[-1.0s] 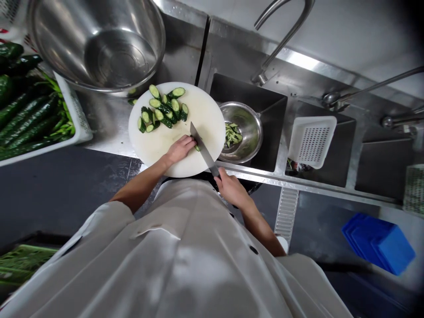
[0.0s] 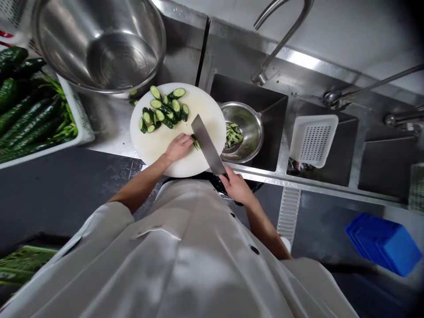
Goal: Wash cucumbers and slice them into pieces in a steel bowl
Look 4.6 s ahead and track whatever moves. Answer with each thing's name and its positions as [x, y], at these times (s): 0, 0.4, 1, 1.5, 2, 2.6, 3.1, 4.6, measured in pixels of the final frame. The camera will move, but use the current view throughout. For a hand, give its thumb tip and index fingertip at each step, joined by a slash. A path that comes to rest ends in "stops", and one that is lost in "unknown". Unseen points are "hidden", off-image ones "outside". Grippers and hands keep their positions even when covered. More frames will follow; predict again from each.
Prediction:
steel cleaver with black handle: [211, 151] [213, 152] [207, 155] [206, 152] [202, 151] [199, 150] [204, 154] [212, 144]
cucumber chunk: [195, 142] [200, 138] [208, 133] [208, 133] [208, 133] [208, 133] [208, 133] hidden
cucumber chunk: hidden [166, 123] [195, 147] [196, 148] [194, 148] [193, 147] [192, 147] hidden
left hand: [187, 140]/[192, 141] [175, 128]/[177, 123] [190, 150]/[195, 148] stops
right hand: [220, 175]/[218, 169] [223, 172]/[222, 169] [219, 179]/[218, 174] [219, 176]/[218, 172] [217, 176]/[217, 171] [215, 176]/[214, 171] [214, 176]/[213, 170] [222, 165]/[221, 160]

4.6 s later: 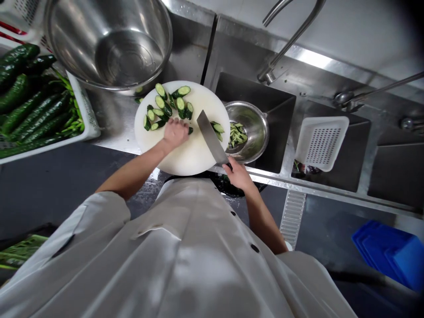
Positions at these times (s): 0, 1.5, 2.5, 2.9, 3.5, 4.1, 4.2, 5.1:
steel cleaver with black handle: [215, 144] [205, 155] [200, 152] [202, 151] [210, 148] [206, 155] [206, 155] [197, 147]
cucumber chunk: hidden hidden hidden hidden [170, 106] [190, 140] stops
right hand: [225, 165]/[223, 160] [215, 178]/[216, 172] [214, 177]/[214, 171] [213, 174]/[213, 168] [219, 171]/[218, 167] [216, 178]/[216, 173] [216, 180]/[216, 174] [211, 172]/[211, 168]

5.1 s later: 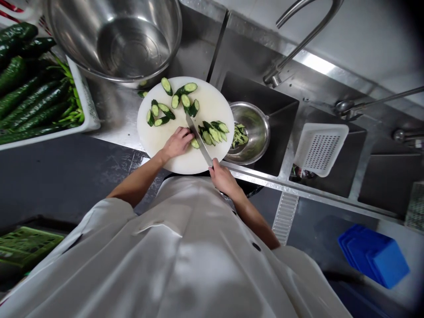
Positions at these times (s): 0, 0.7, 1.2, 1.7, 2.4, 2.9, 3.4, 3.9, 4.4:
cucumber chunk: [155, 109] [155, 109] [155, 109] [155, 109] [155, 109] [166, 124] [193, 145] stops
left hand: [189, 141]/[195, 139] [188, 140]/[194, 139] [188, 139]/[192, 140] [188, 139]/[192, 140] [188, 141]/[193, 142] [181, 129]/[175, 124] [188, 147]/[194, 146] stops

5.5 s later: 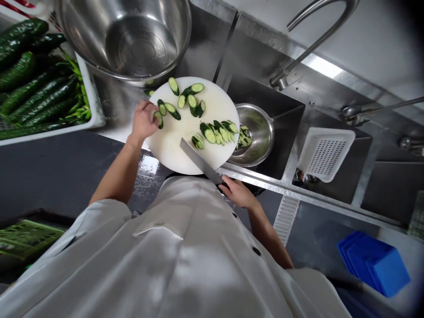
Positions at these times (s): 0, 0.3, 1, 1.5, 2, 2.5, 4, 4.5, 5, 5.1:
steel cleaver with black handle: [204, 165] [213, 150] [213, 153] [207, 152] [208, 155] [206, 154] [212, 158] [215, 141] [233, 144] [237, 145]
cucumber chunk: [158, 119] [185, 141] [192, 138] [196, 145] [196, 147] [196, 146] hidden hidden hidden hidden
cucumber chunk: [150, 93] [150, 93] [150, 93] [150, 93] [150, 93] [150, 93] hidden [176, 140] [202, 147] [202, 142]
left hand: [159, 118]/[161, 114] [181, 142]/[180, 138] [194, 142]/[194, 137] [195, 149]/[199, 149] [193, 148]/[198, 149] [193, 147]/[197, 149] [155, 102]/[158, 98] [168, 142]/[180, 136] [196, 151]/[203, 145] [197, 149]/[203, 144]
right hand: [220, 186]/[218, 185] [222, 174]/[222, 169] [221, 177]/[221, 173] [216, 177]/[217, 172] [216, 179]/[217, 173] [215, 178]/[216, 172] [218, 181]/[218, 182] [223, 163]/[222, 160] unknown

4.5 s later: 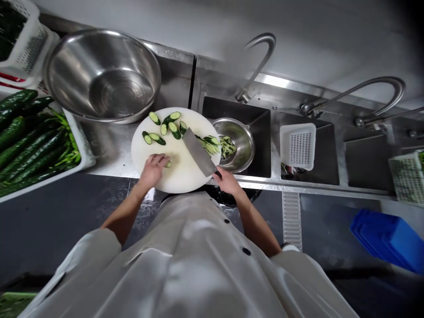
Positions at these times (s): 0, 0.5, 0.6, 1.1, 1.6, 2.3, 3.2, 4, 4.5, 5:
steel cleaver with black handle: [201, 156] [218, 156] [221, 156] [207, 171] [203, 167] [202, 168] [200, 168] [232, 149] [206, 170] [198, 167]
cucumber chunk: [166, 163] [192, 165] [192, 160] [193, 162] [193, 163] [192, 163] [190, 162] hidden hidden hidden
cucumber chunk: [164, 128] [164, 128] [164, 128] [164, 128] [164, 128] [164, 128] [164, 128] [181, 152] [191, 160] [190, 161]
left hand: [159, 167]/[169, 159] [187, 169]/[192, 163] [187, 167]/[192, 161] [190, 163]/[194, 163] [188, 164]/[194, 163] [188, 164]/[193, 164] [189, 163]/[192, 164] [188, 152]/[182, 149] [187, 161]/[192, 160] [186, 161]/[191, 160]

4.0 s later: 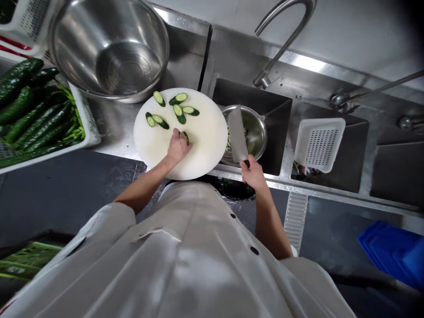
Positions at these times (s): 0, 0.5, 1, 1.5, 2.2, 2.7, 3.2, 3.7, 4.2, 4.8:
steel cleaver with black handle: [238, 140] [207, 159] [199, 155] [199, 154] [204, 159] [198, 164] [234, 146] [208, 159] [206, 156] [204, 156]
cucumber chunk: [184, 138] [193, 148] [192, 148] [191, 147] [190, 147] [193, 143] hidden hidden hidden hidden
cucumber chunk: [180, 113] [180, 113] [180, 113] [180, 113] [180, 113] [180, 116] [191, 144] [196, 148] stops
left hand: [191, 139]/[185, 135] [189, 148]/[194, 147] [188, 147]/[194, 148] [188, 147]/[192, 148] [188, 146]/[190, 149] [178, 119]/[182, 114] [189, 143]/[189, 139] [191, 151]/[195, 148] stops
right hand: [241, 164]/[240, 162] [218, 184]/[218, 177] [213, 179]/[213, 174] [212, 179]/[212, 173] [214, 182]/[214, 175] [212, 185]/[211, 181] [235, 171]/[235, 167] [219, 182]/[219, 177] [215, 179]/[215, 173] [214, 179]/[214, 174]

